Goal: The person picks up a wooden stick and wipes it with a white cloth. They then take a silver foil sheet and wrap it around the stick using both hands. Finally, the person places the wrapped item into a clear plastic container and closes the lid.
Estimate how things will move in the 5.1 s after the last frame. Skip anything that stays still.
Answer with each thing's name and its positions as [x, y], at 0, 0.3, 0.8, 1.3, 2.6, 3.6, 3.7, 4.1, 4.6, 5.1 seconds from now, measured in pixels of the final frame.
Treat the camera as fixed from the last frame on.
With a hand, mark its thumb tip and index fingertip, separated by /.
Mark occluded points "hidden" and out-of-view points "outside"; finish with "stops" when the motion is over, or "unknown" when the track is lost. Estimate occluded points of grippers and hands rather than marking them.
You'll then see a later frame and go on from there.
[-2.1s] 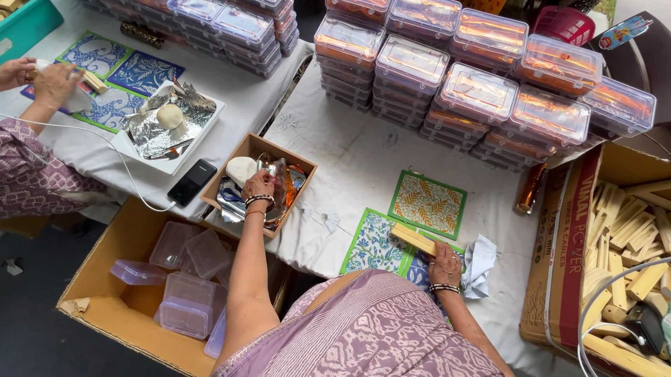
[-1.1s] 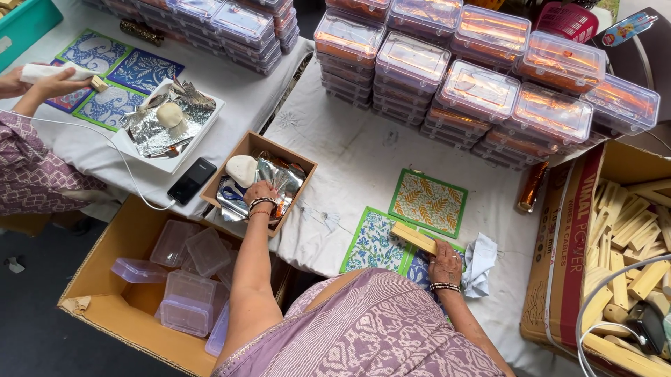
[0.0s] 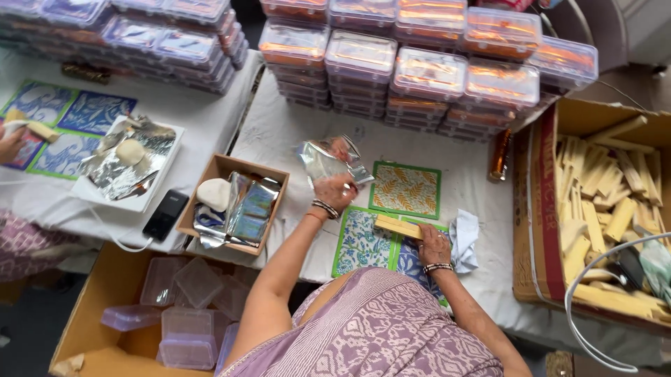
bundle of pale wooden sticks: [398, 226] [433, 216] [417, 208] [440, 201] [399, 221] [401, 220] [397, 225] [397, 225] [396, 226] [403, 216]
silver and orange foil sheet: [333, 162] [390, 180] [413, 214] [411, 212] [413, 198] [414, 200] [414, 201] stops
left hand: [354, 189]/[353, 187] [385, 207]/[386, 204] [394, 246]/[397, 232] [391, 252]/[397, 235] [391, 244]/[390, 242] [399, 246]/[396, 243] [401, 248]/[398, 245] [390, 247]/[390, 245] [396, 243]/[394, 240] [381, 230]/[389, 213]
right hand: [420, 240]/[421, 222] [442, 237]/[452, 224] [427, 227]/[439, 213] [445, 219]/[458, 211] [418, 239]/[418, 220] [419, 236]/[423, 219] [416, 239]/[417, 223] [413, 243]/[415, 223] [411, 253]/[412, 239] [418, 236]/[422, 229]

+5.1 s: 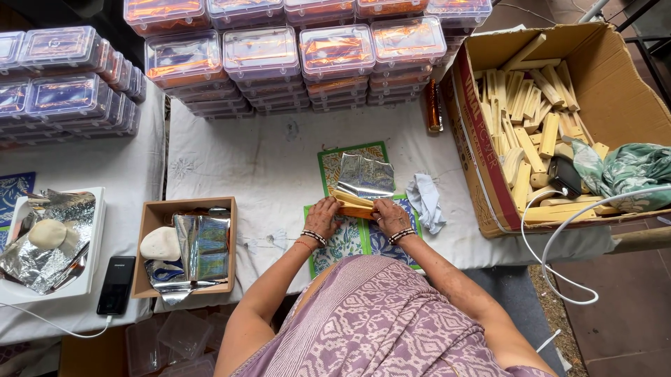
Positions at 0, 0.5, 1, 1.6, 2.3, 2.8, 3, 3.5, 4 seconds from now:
bundle of pale wooden sticks: [353, 201] [358, 208] [356, 208] [366, 193] [363, 202] [382, 189] [387, 190] [386, 186] [357, 195]
silver and orange foil sheet: [364, 185] [363, 185] [364, 184] [369, 190] [361, 219] [366, 215] [359, 187] [359, 170] [359, 171]
left hand: [338, 222]/[340, 203] [340, 214]/[341, 210] [335, 212]/[330, 194] [347, 210]/[350, 204] [336, 221]/[344, 208] [348, 200]/[348, 200] [339, 184]/[336, 182] [359, 214]/[362, 206] [349, 217]/[351, 215]
right hand: [374, 215]/[375, 207] [369, 217]/[370, 204] [369, 220]/[369, 203] [379, 210]/[380, 193] [379, 216]/[380, 200] [392, 207]/[399, 191] [396, 207]/[403, 192] [396, 202]/[402, 187] [376, 204]/[376, 189]

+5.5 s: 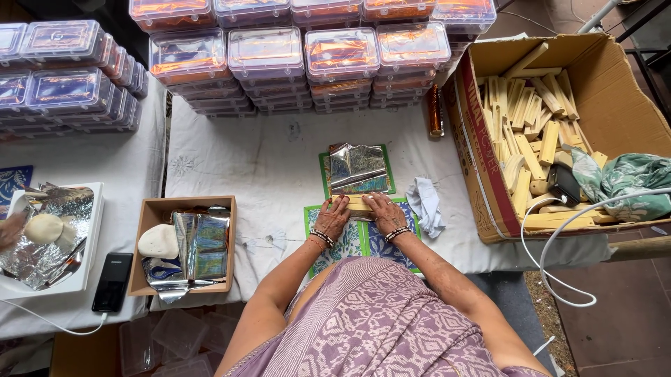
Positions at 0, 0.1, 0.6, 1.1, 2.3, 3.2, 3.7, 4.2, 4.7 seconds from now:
silver and orange foil sheet: [358, 175] [357, 174] [357, 178] [353, 182] [354, 178] [354, 184] [353, 182] [352, 185] [355, 197]
left hand: [345, 216]/[346, 211] [344, 216]/[347, 209] [347, 214]/[346, 204] [342, 199]/[342, 198] [344, 195]/[350, 189] [340, 203]/[345, 193] [340, 194]/[341, 188] [336, 201]/[340, 189] [342, 207]/[339, 200]
right hand: [370, 214]/[364, 195] [364, 220]/[362, 196] [374, 215]/[362, 199] [369, 205]/[362, 196] [370, 195]/[369, 184] [373, 199]/[366, 191] [370, 191]/[367, 187] [370, 199]/[368, 186] [369, 210]/[368, 198]

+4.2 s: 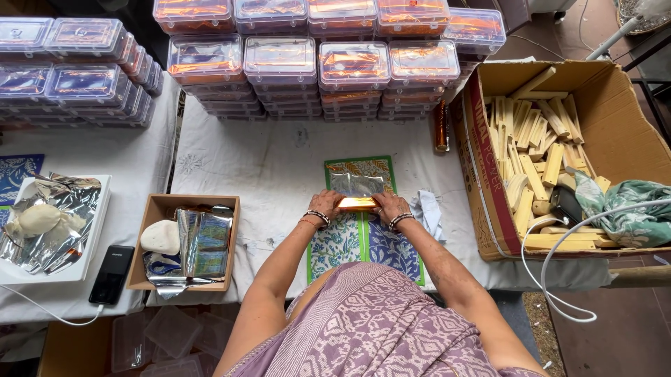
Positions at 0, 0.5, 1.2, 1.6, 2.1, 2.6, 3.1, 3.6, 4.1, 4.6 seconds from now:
silver and orange foil sheet: [356, 193] [359, 204] [360, 207] [358, 215] [359, 216] [358, 216] [357, 222] [357, 220] [356, 197] [366, 188]
left hand: [340, 208]/[345, 196] [345, 214]/[343, 206] [347, 210]/[345, 207] [337, 224]/[343, 213] [342, 215]/[344, 209] [340, 223]/[345, 212] [343, 220]/[345, 215] [345, 230]/[347, 213] [337, 188]/[342, 177] [353, 195]/[355, 180]
right hand: [374, 207]/[372, 195] [373, 219]/[372, 206] [373, 216]/[374, 205] [373, 226]/[375, 212] [374, 217]/[375, 213] [372, 223]/[375, 211] [373, 220]/[373, 215] [374, 221]/[375, 210] [380, 208]/[375, 201] [392, 196]/[378, 199]

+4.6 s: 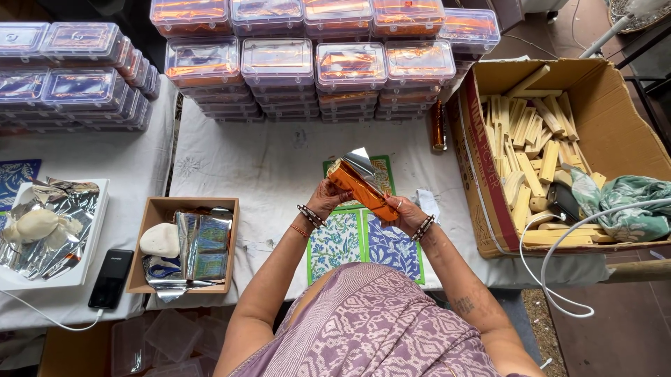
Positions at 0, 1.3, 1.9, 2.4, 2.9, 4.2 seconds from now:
silver and orange foil sheet: [362, 187] [351, 187] [361, 192] [419, 161] [448, 137] [441, 128]
left hand: [350, 194]/[351, 180] [338, 188]/[335, 168] [324, 181]/[324, 176] [329, 203]/[331, 199] [337, 227]/[340, 225] [337, 227]/[340, 224]
right hand: [388, 195]/[374, 198] [376, 213]/[373, 187] [392, 207]/[386, 189] [435, 181]/[431, 175] [459, 151]/[449, 155] [452, 158]/[450, 158]

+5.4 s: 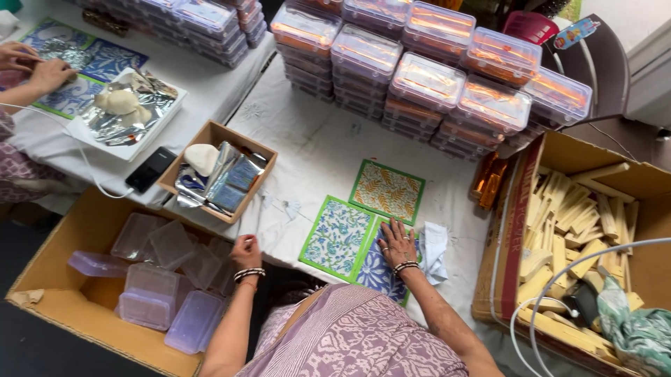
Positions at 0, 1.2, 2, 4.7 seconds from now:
clear plastic container with lid: [195, 322] [195, 322] [204, 300] [125, 223]
left hand: [255, 237]/[252, 235] [171, 240]/[152, 230] [160, 260]/[153, 246] [107, 269]/[129, 245]
right hand: [380, 240]/[383, 221] [327, 244]/[358, 218] [328, 240]/[360, 213] [417, 259]/[430, 244]

